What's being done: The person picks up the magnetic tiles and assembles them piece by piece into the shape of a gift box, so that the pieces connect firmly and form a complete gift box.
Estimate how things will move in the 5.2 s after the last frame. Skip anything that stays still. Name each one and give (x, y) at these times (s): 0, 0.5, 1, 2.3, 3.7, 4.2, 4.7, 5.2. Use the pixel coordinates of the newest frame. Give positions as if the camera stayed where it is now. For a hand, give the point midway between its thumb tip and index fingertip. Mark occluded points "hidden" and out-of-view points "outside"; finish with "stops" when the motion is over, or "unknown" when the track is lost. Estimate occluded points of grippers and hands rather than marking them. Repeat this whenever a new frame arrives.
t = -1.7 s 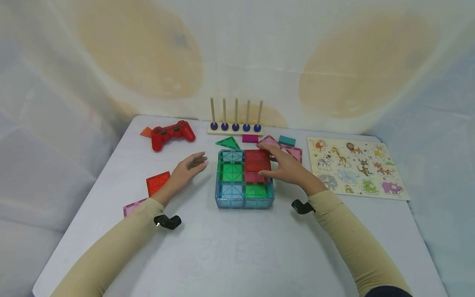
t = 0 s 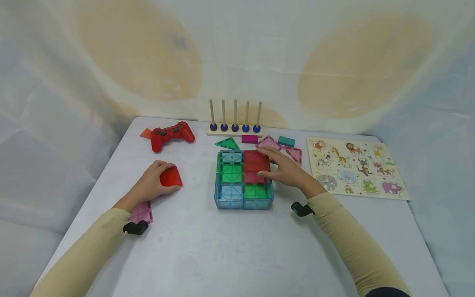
red square magnetic tile: (169, 178) (177, 170) (192, 162) (234, 161) (232, 162) (233, 157) stops
left hand: (178, 177) (184, 168) (200, 160) (242, 162) (233, 161) (233, 156) (198, 166) (167, 187)

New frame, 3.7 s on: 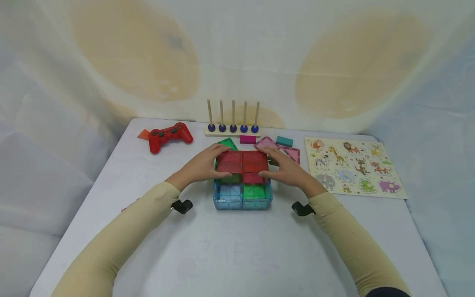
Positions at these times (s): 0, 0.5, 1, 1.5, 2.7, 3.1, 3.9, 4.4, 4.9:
pink square magnetic tile: (136, 214) (136, 214) (136, 214) (136, 214) (139, 215) (146, 205) (186, 180) (184, 181) (193, 171)
left hand: (232, 161) (231, 157) (196, 167) (165, 188) (154, 209) (160, 202) (197, 178) (186, 181) (196, 172)

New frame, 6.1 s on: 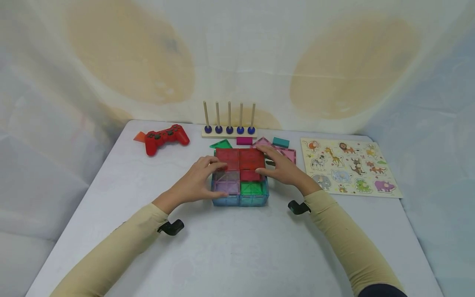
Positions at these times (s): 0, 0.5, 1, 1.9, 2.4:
left hand: (228, 180) (221, 166) (222, 156) stops
right hand: (257, 158) (258, 157) (269, 152) stops

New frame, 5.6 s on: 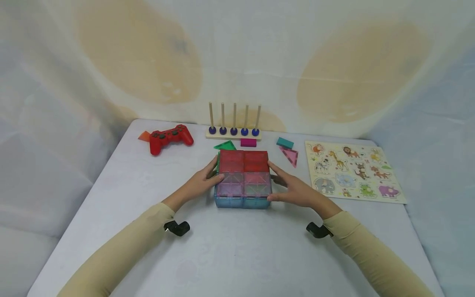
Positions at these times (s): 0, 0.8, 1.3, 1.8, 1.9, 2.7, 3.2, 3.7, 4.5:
pink triangular magnetic tile: (291, 155) (291, 155) (291, 155) (291, 155) (291, 155) (291, 160) (292, 161) (275, 164) (264, 176)
multicolored magnetic tile box: (243, 179) (235, 182) (238, 183) (238, 183) (237, 183) (242, 187) (243, 186) (246, 186) (251, 187)

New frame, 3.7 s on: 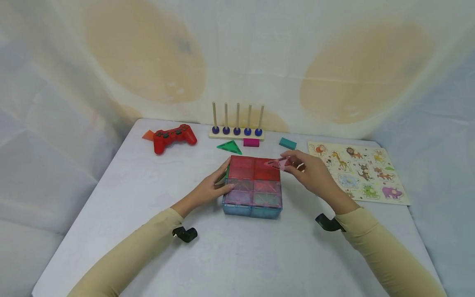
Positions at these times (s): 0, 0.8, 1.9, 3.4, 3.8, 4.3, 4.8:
pink triangular magnetic tile: (278, 164) (267, 176) stops
green triangular magnetic tile: (230, 147) (230, 147) (230, 147) (217, 152) (206, 157) (207, 156) (204, 159)
right hand: (284, 163) (269, 176) (277, 189) unknown

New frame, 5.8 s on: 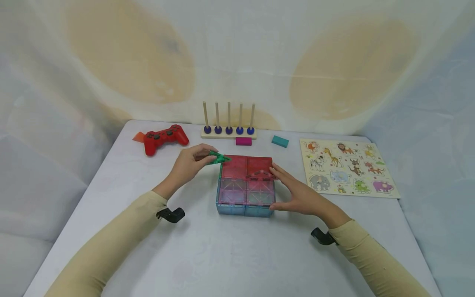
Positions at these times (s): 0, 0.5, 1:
green triangular magnetic tile: (217, 158) (239, 171) (235, 172)
left hand: (217, 156) (239, 169) (238, 174)

